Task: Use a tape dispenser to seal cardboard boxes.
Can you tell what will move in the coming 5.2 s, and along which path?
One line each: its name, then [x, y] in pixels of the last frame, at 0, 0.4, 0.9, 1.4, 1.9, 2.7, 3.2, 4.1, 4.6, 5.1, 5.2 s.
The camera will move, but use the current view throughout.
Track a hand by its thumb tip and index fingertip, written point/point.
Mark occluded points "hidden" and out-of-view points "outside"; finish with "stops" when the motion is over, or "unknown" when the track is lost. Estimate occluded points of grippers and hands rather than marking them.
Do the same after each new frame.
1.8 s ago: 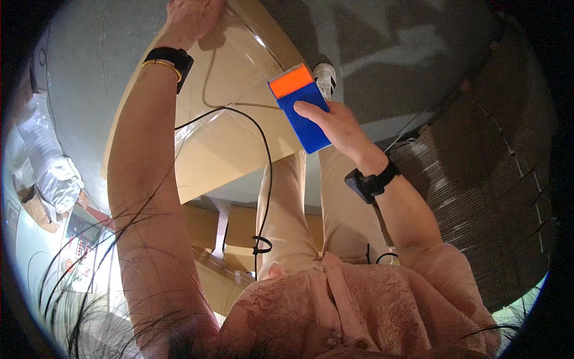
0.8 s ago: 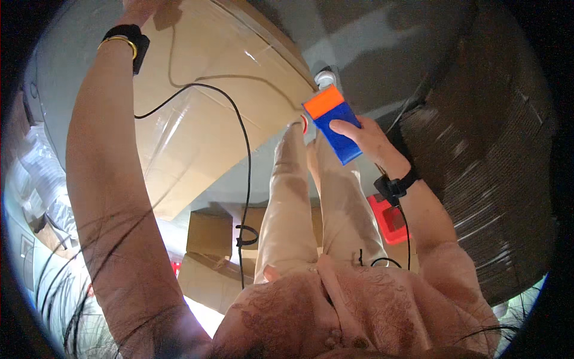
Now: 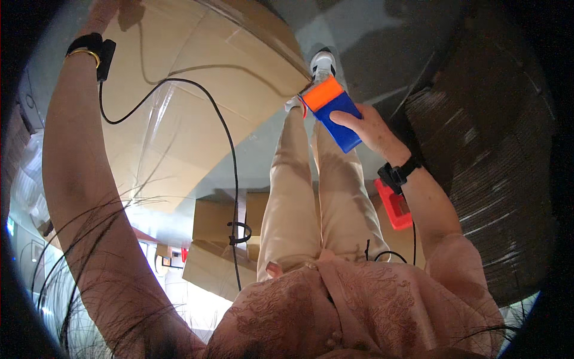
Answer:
orange and blue tape dispenser: [333, 111] [335, 113] [335, 114] [333, 105] [325, 102] [309, 82] [180, 105] [183, 99] stops
right hand: [333, 115]/[334, 122] [334, 118]/[333, 117] [336, 120]/[335, 114] [331, 108]/[333, 110] [317, 105]/[333, 109] [294, 114]/[314, 95] [195, 123]/[184, 108] [324, 95]/[326, 67] [301, 88]/[302, 54] [195, 23]/outside [206, 10]/outside

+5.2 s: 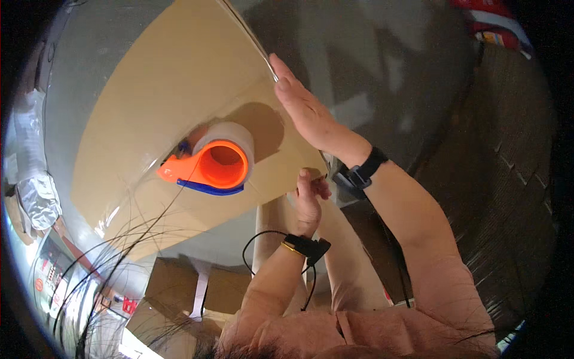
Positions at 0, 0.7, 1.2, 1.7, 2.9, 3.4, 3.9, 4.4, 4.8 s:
left hand: [297, 170]/[315, 173] [311, 163]/[323, 169] [318, 166]/[329, 173] [312, 166]/[323, 173] [295, 165]/[308, 165] [295, 165]/[311, 165] [293, 165]/[307, 165] [300, 166]/[315, 179] [311, 163]/[320, 176]
right hand: [282, 82]/[277, 59] outside outside outside [339, 175]/[323, 178] [310, 164]/[314, 158] [301, 152]/[299, 157] [291, 126]/[309, 99] [244, 80]/[279, 47]

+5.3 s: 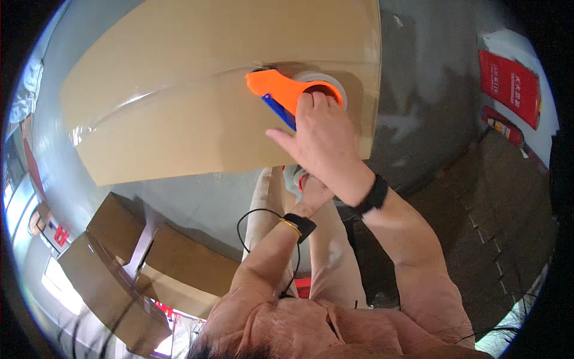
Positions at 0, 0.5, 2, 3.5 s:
orange and blue tape dispenser: [294, 95] [337, 205] hidden hidden
left hand: [342, 176]/[339, 167] [262, 197]/[268, 200] [70, 293]/[75, 289] unknown
right hand: [280, 127]/[303, 105] [352, 246]/[342, 205] unknown

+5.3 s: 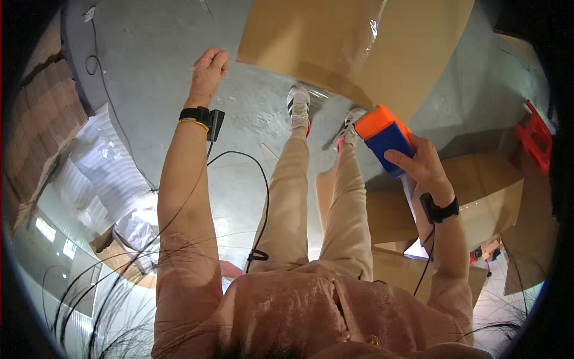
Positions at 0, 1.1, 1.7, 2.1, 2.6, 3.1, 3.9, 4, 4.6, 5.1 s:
orange and blue tape dispenser: [386, 138] [377, 126] [374, 126] [368, 124] [397, 140] [426, 154] [411, 133] [411, 131] stops
left hand: [227, 53]/[227, 60] [228, 48]/[221, 50] [316, 40]/[294, 10] [321, 40]/[294, 11] [313, 39]/[286, 9] [309, 38]/[281, 9] [309, 35]/[277, 5] [308, 34]/[276, 5] [400, 101]/[409, 73] [391, 122]/[409, 75]
right hand: [387, 152]/[394, 142] [377, 136]/[384, 131] [375, 136]/[382, 131] [371, 138]/[381, 128] [401, 153]/[406, 146] [430, 163]/[429, 152] [413, 140]/[413, 133] [413, 137]/[414, 132] [418, 138]/[413, 125] [411, 137]/[408, 121]

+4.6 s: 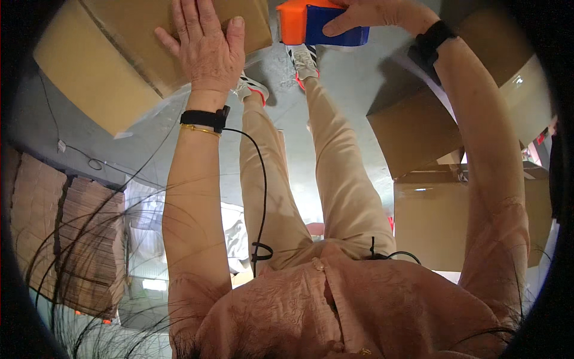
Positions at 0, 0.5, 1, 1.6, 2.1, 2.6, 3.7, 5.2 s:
orange and blue tape dispenser: [321, 23] [318, 22] [311, 22] [304, 24] [317, 26] [316, 24] [302, 30] [305, 22]
left hand: [243, 19]/outside [272, 46]/outside [273, 48]/outside [270, 51]/outside unknown
right hand: [325, 32]/[328, 16] [321, 37]/[319, 15] [315, 35]/[319, 13] [310, 37]/[320, 13] [324, 39]/[330, 17] [323, 40]/[330, 18] [302, 48]/[321, 23] [315, 37]/[319, 15]

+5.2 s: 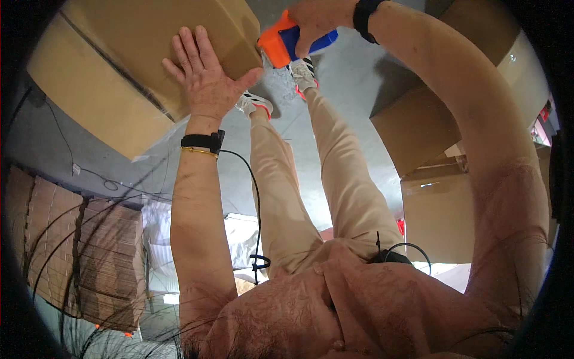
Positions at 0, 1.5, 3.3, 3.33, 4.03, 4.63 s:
orange and blue tape dispenser: [293, 39] [183, 28] [123, 55] stops
left hand: [264, 72]/[199, 27] [269, 66]/[205, 23] [298, 252]/[294, 252] [295, 253]/[291, 253] [322, 237]/[323, 229] [359, 296]/[359, 288]
right hand: [301, 55]/[303, 32] [182, 29]/outside [397, 207]/[399, 201] [386, 191]/[389, 184] [292, 78]/[288, 56] [338, 140]/[331, 123]

